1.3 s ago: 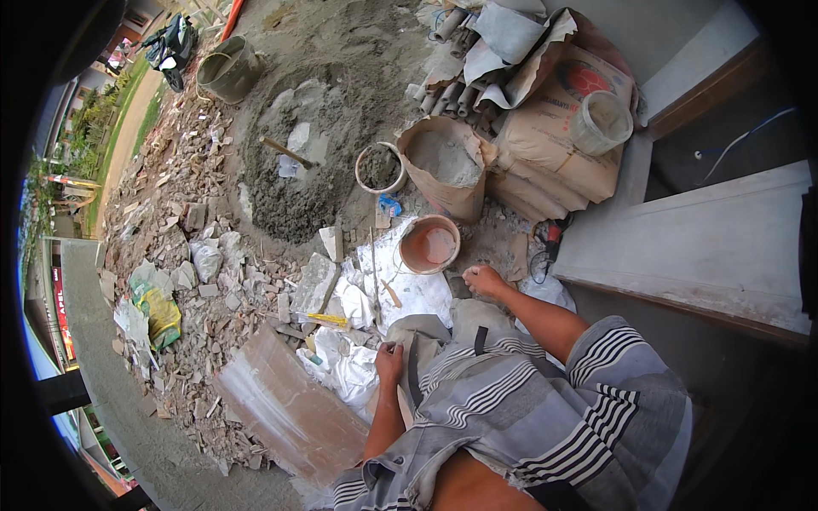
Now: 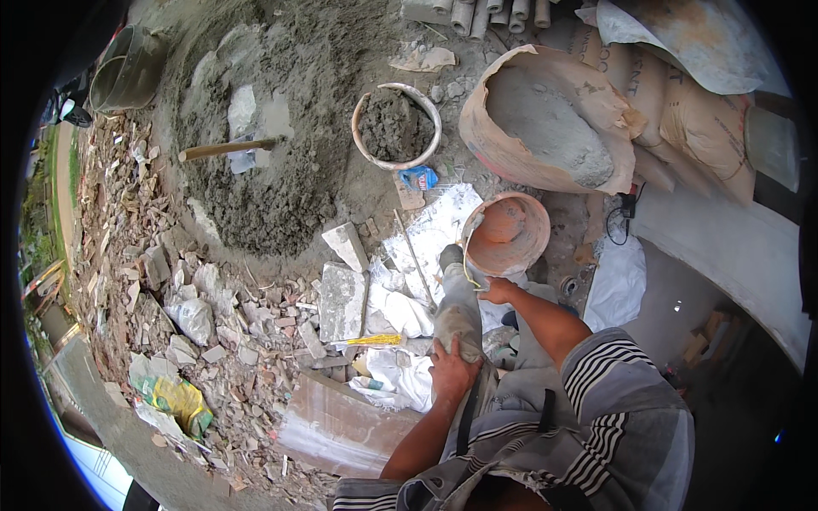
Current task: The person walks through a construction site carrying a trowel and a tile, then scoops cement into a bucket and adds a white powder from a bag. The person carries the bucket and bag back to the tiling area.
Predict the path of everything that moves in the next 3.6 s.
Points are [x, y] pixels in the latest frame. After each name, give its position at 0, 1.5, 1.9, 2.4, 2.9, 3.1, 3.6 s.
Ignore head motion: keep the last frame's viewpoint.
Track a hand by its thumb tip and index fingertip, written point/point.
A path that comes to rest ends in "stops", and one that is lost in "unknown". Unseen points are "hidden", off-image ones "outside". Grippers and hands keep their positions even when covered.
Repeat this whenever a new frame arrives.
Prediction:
empty orange bucket: [506, 234] [374, 244] stops
white bucket of mortar: [396, 126] [396, 126] [394, 125] [452, 211] [559, 322] [583, 338] [577, 360]
left hand: [480, 360]/[453, 335] [477, 350]/[451, 328] [480, 348]/[454, 326] [479, 351]/[454, 330] [467, 358]/[447, 333] [460, 352]/[438, 337] [525, 297]/[505, 289]
right hand: [478, 298]/[488, 277] [433, 151]/[441, 156] [413, 121]/[409, 130] [468, 210]/[468, 219] [581, 342]/[572, 349] [602, 366]/[589, 370] [593, 381]/[585, 380]

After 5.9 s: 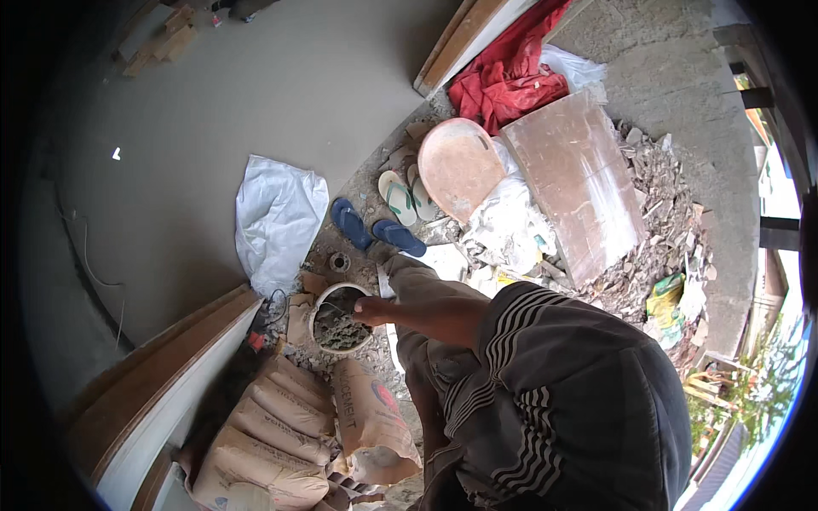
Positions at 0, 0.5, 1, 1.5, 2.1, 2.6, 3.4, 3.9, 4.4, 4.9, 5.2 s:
white woven sack: [504, 225] [504, 225] [504, 225] [504, 225] [504, 225] [504, 227] [590, 258] [634, 243] [656, 231] [612, 232] [583, 241]
left hand: [427, 367]/[412, 363] [404, 364]/[396, 364] [450, 340]/[434, 346] [478, 325]/[459, 331] [444, 334]/[419, 334] [444, 332]/[418, 329] [432, 301]/[418, 303] [551, 220]/[532, 209] [644, 196]/[633, 186] [636, 227]/[623, 226] [544, 209]/[528, 213]
right hand: [351, 319]/[363, 316] [486, 252]/[491, 244] [510, 249]/[511, 247] [524, 240]/[525, 239] [505, 221]/[511, 217] [504, 228]/[504, 228] [644, 261]/[641, 266] [672, 244]/[669, 245] [704, 278]/[700, 268] [621, 244]/[628, 238] [632, 270]/[632, 270]

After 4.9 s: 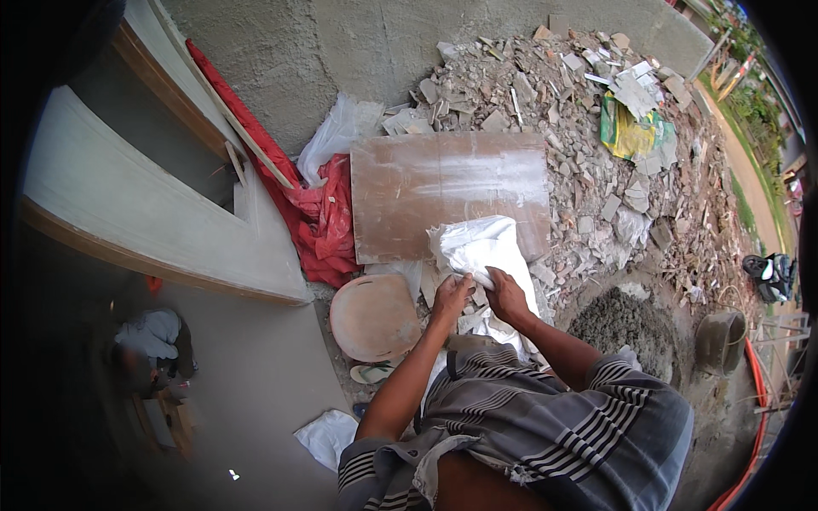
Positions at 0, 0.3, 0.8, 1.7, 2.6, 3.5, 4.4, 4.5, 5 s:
white bucket of mortar: [425, 462] [425, 462] [425, 462] [425, 462] [425, 462] [427, 461] [394, 453] [382, 448] [333, 404]
white woven sack: [483, 262] [487, 273] [530, 264] [408, 276] [407, 462] [535, 443] [473, 506] outside outside
left hand: [471, 276]/[469, 277] [409, 351]/[410, 354] [410, 443]/[418, 447] [381, 377]/[355, 373] [445, 490]/[423, 502] [556, 456]/[566, 447] outside outside outside
right hand: [484, 291]/[489, 268] [539, 255]/[541, 249] [559, 231]/[560, 225] [425, 286]/[417, 275] [433, 487]/[433, 473] [421, 451]/[420, 442] [388, 457]/[390, 450] [376, 447]/[381, 442] [323, 393]/[330, 391]

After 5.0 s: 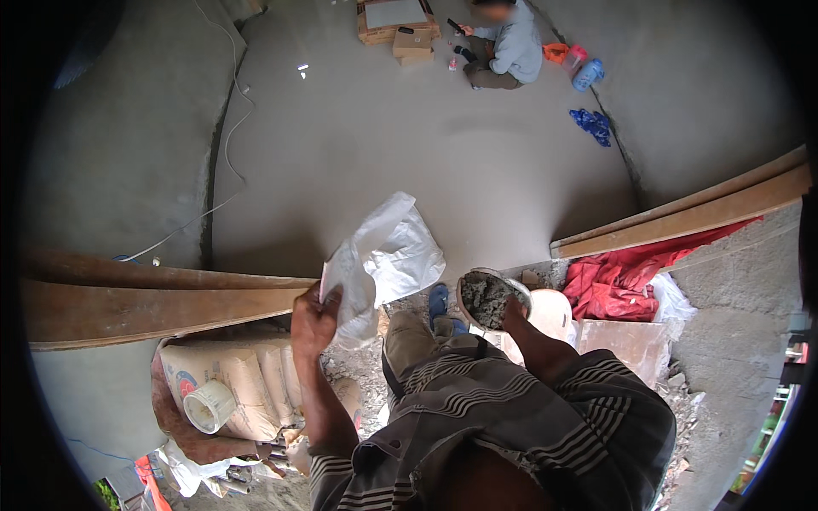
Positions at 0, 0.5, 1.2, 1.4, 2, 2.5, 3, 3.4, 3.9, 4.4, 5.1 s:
white bucket of mortar: [491, 299] [500, 256] [443, 141] [419, 110] [368, 56] [336, 28] [323, 7] outside outside outside outside
white woven sack: [364, 268] [322, 159] [263, 107] [253, 102] [229, 69] [237, 28] outside outside outside outside outside
left hand: [339, 292]/[339, 289] [244, 180]/[248, 184] [221, 99]/[222, 102] [208, 102]/[209, 109] [206, 68]/[208, 72] [222, 22]/[221, 29] outside outside outside outside outside
right hand: [509, 296]/[505, 300] [542, 264]/[537, 271] [481, 157]/[476, 162] [456, 123]/[451, 127] [397, 51]/[396, 61] [365, 20]/[362, 31] [343, 0]/[339, 11] outside outside outside outside

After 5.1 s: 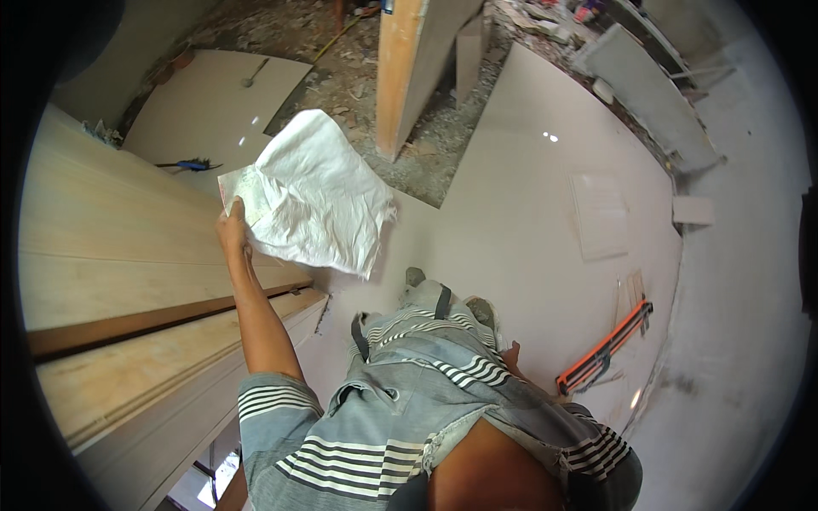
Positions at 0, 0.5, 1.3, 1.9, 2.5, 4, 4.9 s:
white bucket of mortar: [479, 314] [462, 233] [399, 163] [354, 131] [306, 105] [253, 75] [243, 73]
white woven sack: [313, 198] [287, 170] [236, 164] [203, 148] [203, 141] [263, 99] [263, 99]
left hand: [238, 195]/[244, 197] [231, 176]/[233, 180] [202, 137]/[206, 140] [162, 134]/[165, 137] [169, 102]/[172, 106] [201, 104]/[199, 111] [204, 118]/[197, 121]
right hand: [511, 335]/[507, 338] [494, 236]/[486, 240] [428, 157]/[421, 167] [377, 123]/[370, 129] [325, 92]/[320, 102] [265, 63]/[261, 67] [248, 65]/[248, 68]

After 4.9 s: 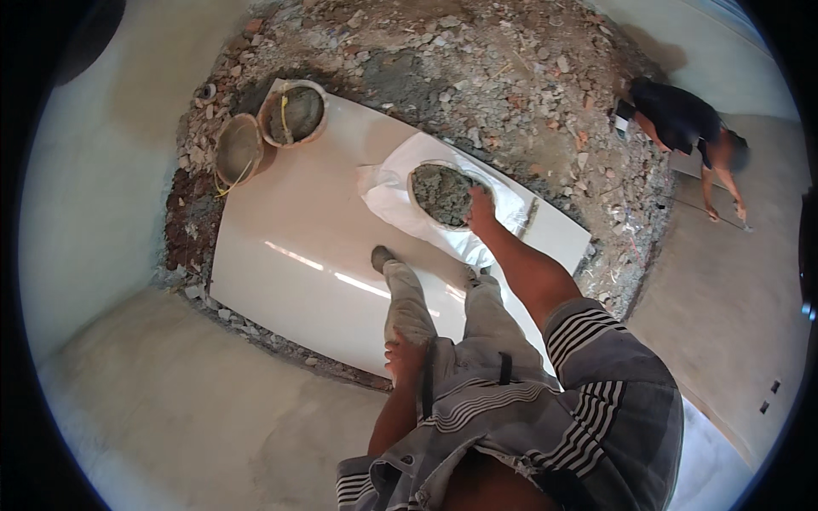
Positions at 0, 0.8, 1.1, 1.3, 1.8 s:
left hand: [427, 342]/[391, 329] [406, 332]/[378, 317] [369, 318]/[364, 311] [341, 298]/[334, 309] [361, 329]/[365, 303]
right hand: [472, 189]/[475, 199] [473, 222]/[482, 218] [483, 309]/[481, 307] [473, 302]/[478, 311] [477, 354]/[483, 347]

